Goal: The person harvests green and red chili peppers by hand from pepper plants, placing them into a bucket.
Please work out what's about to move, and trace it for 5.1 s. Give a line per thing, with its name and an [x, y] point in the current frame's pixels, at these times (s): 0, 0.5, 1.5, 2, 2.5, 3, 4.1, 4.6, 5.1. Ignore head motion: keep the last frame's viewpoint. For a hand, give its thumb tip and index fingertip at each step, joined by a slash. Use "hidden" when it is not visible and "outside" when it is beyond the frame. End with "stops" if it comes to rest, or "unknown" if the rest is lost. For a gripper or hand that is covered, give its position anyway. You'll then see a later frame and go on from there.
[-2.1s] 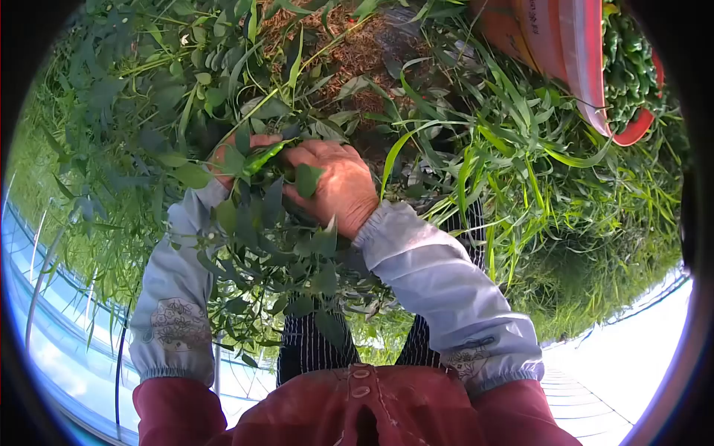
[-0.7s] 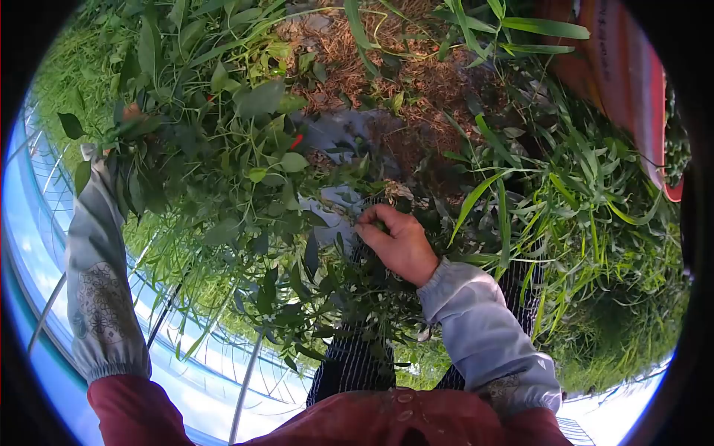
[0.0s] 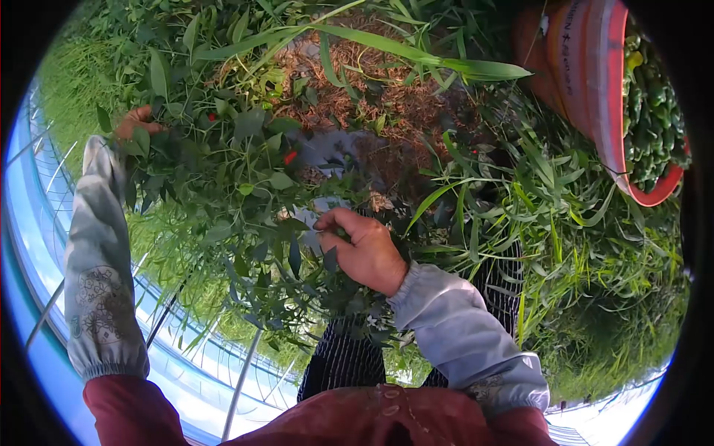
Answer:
left hand: [157, 130]/[168, 112] [361, 173]/[366, 137] [334, 156]/[330, 135] [262, 99]/[247, 86] [278, 172]/[277, 160] [288, 187]/[292, 166] [245, 163]/[237, 145] [211, 87]/[217, 80] [260, 82]/[262, 76]
right hand: [324, 238]/[324, 227] [383, 177]/[384, 170] [287, 119]/[286, 109] [323, 119]/[314, 107] [317, 115]/[317, 103] [234, 78]/[240, 64] [287, 113]/[283, 108] [299, 97]/[293, 102] [301, 114]/[298, 114]

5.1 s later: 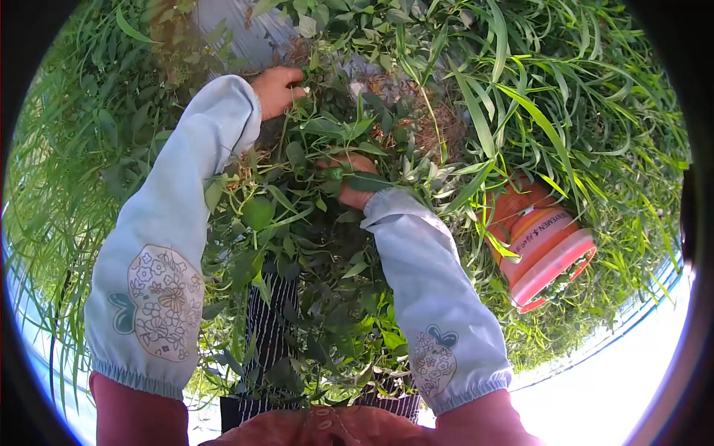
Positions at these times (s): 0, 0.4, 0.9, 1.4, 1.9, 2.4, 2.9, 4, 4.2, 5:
left hand: [303, 97]/[298, 82] [285, 67]/[287, 68] [270, 73]/[263, 67] [293, 107]/[295, 92] [294, 107]/[292, 97] [275, 201]/[266, 159] [317, 257]/[307, 240] [241, 217]/[241, 197] [273, 249]/[271, 222] [220, 262]/[225, 241]
right hand: [325, 169]/[317, 164] [338, 141]/[330, 142] [330, 158]/[322, 141] [348, 145]/[347, 128] [339, 144]/[333, 136] [374, 119]/[370, 113] [260, 198]/[263, 182] [271, 157]/[260, 167] [269, 152]/[258, 163] [300, 203]/[304, 181]

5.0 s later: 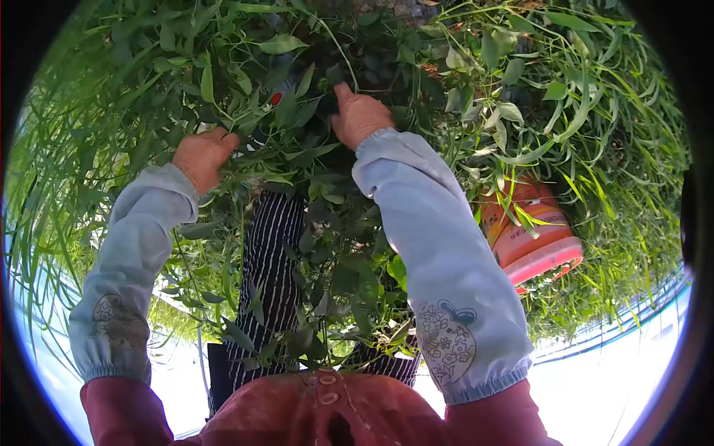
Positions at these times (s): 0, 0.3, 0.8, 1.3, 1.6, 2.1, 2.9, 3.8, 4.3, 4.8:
handful of green chili peppers: hidden hidden hidden hidden [264, 203] [245, 197] [214, 186] [266, 232] [301, 259] [357, 259]
left hand: [220, 167]/[233, 142] [232, 166]/[249, 124] [353, 130]/[363, 111] [367, 194]/[359, 174] [282, 215]/[277, 203] [282, 138]/[290, 135] [218, 152]/[227, 161] [238, 169]/[236, 157] [325, 275]/[319, 254] [372, 267]/[367, 247]
right hand: [337, 118]/[344, 98] [330, 108]/[334, 95] [352, 139]/[350, 120] [367, 152]/[366, 133] [404, 138]/[401, 127] [416, 128]/[409, 105] [300, 149]/[303, 128] [383, 226]/[359, 220] [382, 282]/[370, 275] [361, 272]/[356, 257]

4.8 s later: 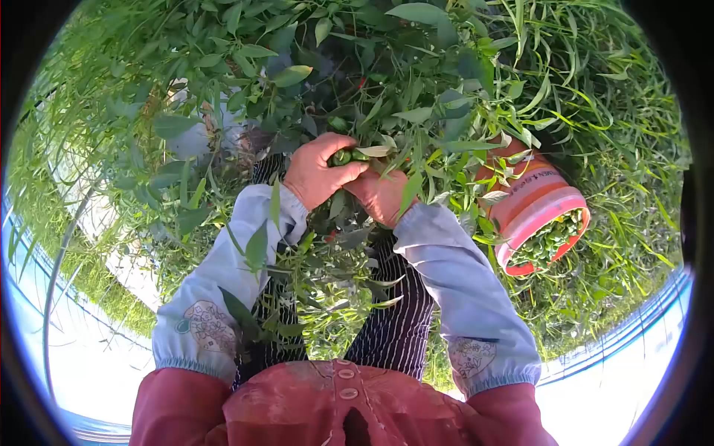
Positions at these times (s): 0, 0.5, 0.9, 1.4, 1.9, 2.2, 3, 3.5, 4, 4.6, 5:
handful of green chili peppers: [344, 157] [370, 176] [463, 227] [524, 272] [576, 262] hidden hidden hidden hidden hidden hidden
left hand: [359, 166]/[355, 145] [371, 192]/[381, 169] [459, 244]/[467, 223] [520, 287]/[520, 269] [572, 274]/[578, 259] [573, 270]/[585, 253] [381, 217]/[386, 203] [253, 128]/[262, 123] [306, 149]/[319, 142] [322, 147]/[328, 142] [304, 113]/[312, 94]
right hand: [348, 185]/[343, 168] [364, 201]/[359, 181] [470, 222]/[469, 207] [509, 282]/[499, 276] [491, 295]/[497, 283] [568, 288]/[571, 278] [299, 92]/[302, 82] [348, 135]/[345, 122] [377, 132]/[369, 112] [414, 127]/[414, 111] [409, 124]/[406, 106]

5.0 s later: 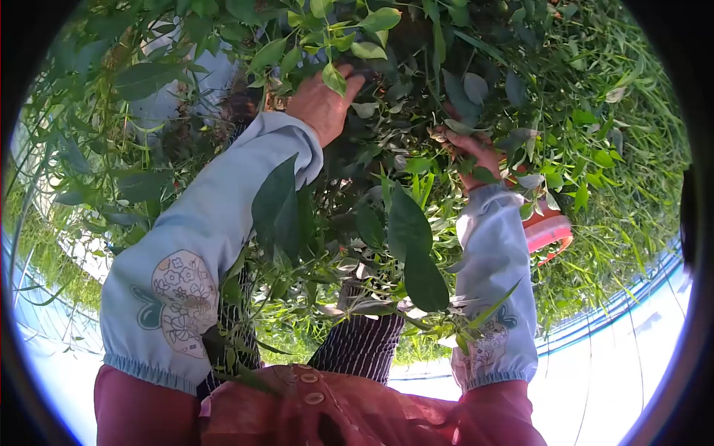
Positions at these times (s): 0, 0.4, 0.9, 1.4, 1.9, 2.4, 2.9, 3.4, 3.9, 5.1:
bunch of red and green chili peppers: hidden outside outside outside hidden hidden hidden hidden hidden [396, 57]
left hand: [332, 93]/[349, 72] [211, 12]/outside outside outside outside outside outside [222, 42]/[260, 28] [211, 51]/[238, 46] [222, 53]/[245, 33]
right hand: [453, 135]/[449, 112] [411, 137]/[413, 116] [371, 119]/[359, 89] outside outside outside [280, 40]/[280, 27] [245, 72]/[246, 58] [263, 79]/[259, 69] [421, 39]/[396, 13]

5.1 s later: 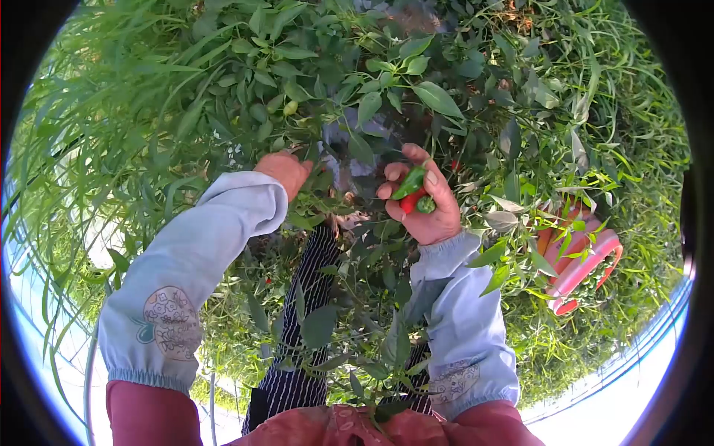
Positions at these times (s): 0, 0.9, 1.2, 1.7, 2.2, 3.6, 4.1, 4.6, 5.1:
left hand: [291, 183]/[303, 163] [258, 225]/[278, 212] [275, 117]/[288, 100] [336, 141]/[343, 128] [288, 149]/[306, 141] [187, 200]/[200, 191] [212, 254]/[219, 236] [115, 226]/[116, 216] [121, 191]/[120, 189]
right hand: [427, 171]/[408, 146] [284, 185]/[280, 151] [280, 190]/[277, 162] [315, 195]/[314, 167] [323, 165]/[323, 141] [330, 193]/[329, 173] [340, 196]/[335, 167] [348, 201]/[346, 165] [372, 255]/[374, 232]

